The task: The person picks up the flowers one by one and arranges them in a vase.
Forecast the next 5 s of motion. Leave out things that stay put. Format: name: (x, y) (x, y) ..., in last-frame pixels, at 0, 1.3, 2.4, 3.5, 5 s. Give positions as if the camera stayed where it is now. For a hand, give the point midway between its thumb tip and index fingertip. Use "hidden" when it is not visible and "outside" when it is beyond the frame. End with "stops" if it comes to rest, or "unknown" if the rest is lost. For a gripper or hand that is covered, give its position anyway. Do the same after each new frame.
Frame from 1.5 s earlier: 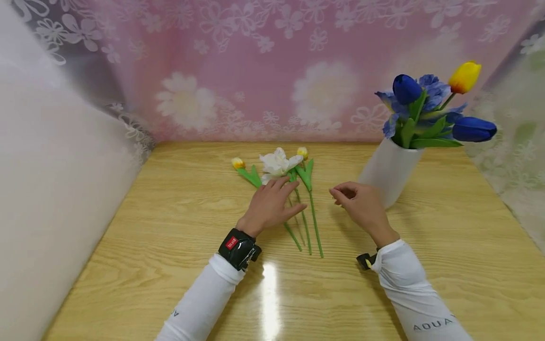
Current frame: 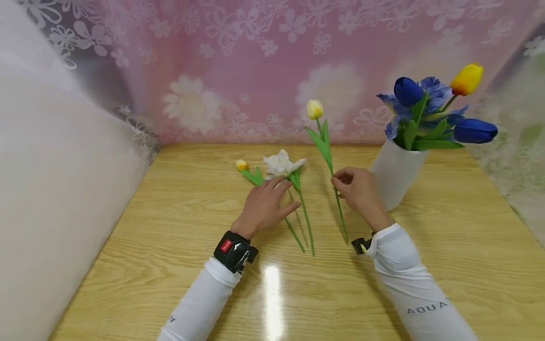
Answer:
cream tulip with green leaves: (329, 159) (383, 59) (439, 72) (408, 96) (408, 96)
right hand: (335, 179) (393, 103) (423, 123) (360, 174) (306, 202)

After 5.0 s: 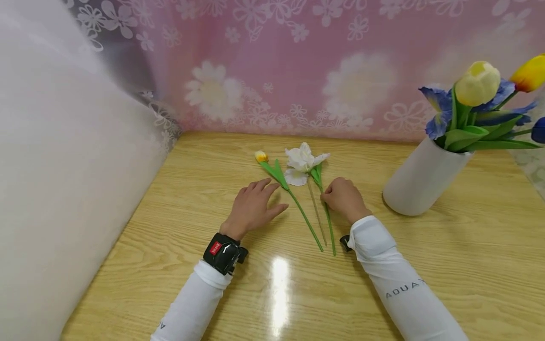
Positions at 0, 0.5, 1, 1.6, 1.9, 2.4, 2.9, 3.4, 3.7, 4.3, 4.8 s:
white tulip with long green leaves: (321, 189) (336, 178) (348, 147) (372, 105) (378, 87) (422, 60) (470, 52) (447, 65) (435, 75) (434, 110) (434, 110)
left hand: (286, 195) (291, 195) (295, 193) (306, 188) (309, 182) (308, 183) (309, 183) (309, 186) (310, 188) (309, 192) (297, 194)
right hand: (328, 201) (343, 188) (358, 165) (403, 131) (420, 117) (451, 98) (474, 95) (467, 101) (460, 116) (442, 167) (371, 191)

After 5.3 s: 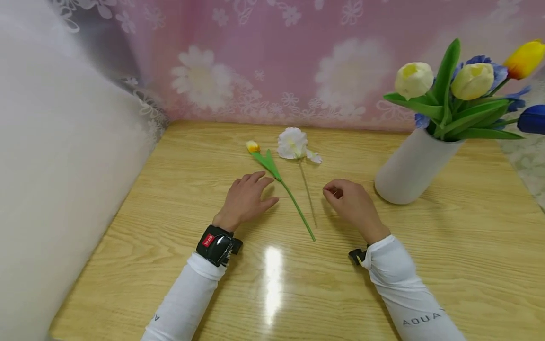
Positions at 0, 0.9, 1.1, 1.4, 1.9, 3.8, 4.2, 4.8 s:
pale yellow tulip with orange base: (277, 176) (277, 176) (278, 178) (277, 178) (280, 168) hidden hidden outside
right hand: (327, 191) (290, 192) (290, 191) (292, 193) (296, 184) unknown

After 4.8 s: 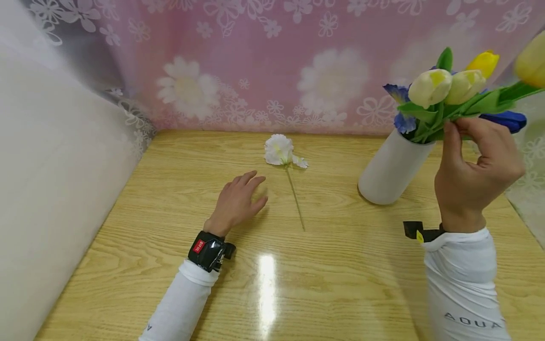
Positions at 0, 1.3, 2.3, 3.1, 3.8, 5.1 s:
pale yellow tulip with orange base: (507, 93) (421, 113) stops
white iris with thin stem: (284, 157) (284, 157) (284, 157) (281, 160) (297, 127) hidden
left hand: (269, 188) (267, 189) (253, 192) (249, 194) (254, 193) (271, 188)
right hand: (453, 117) (366, 168) (300, 187) (295, 191) (318, 165) unknown

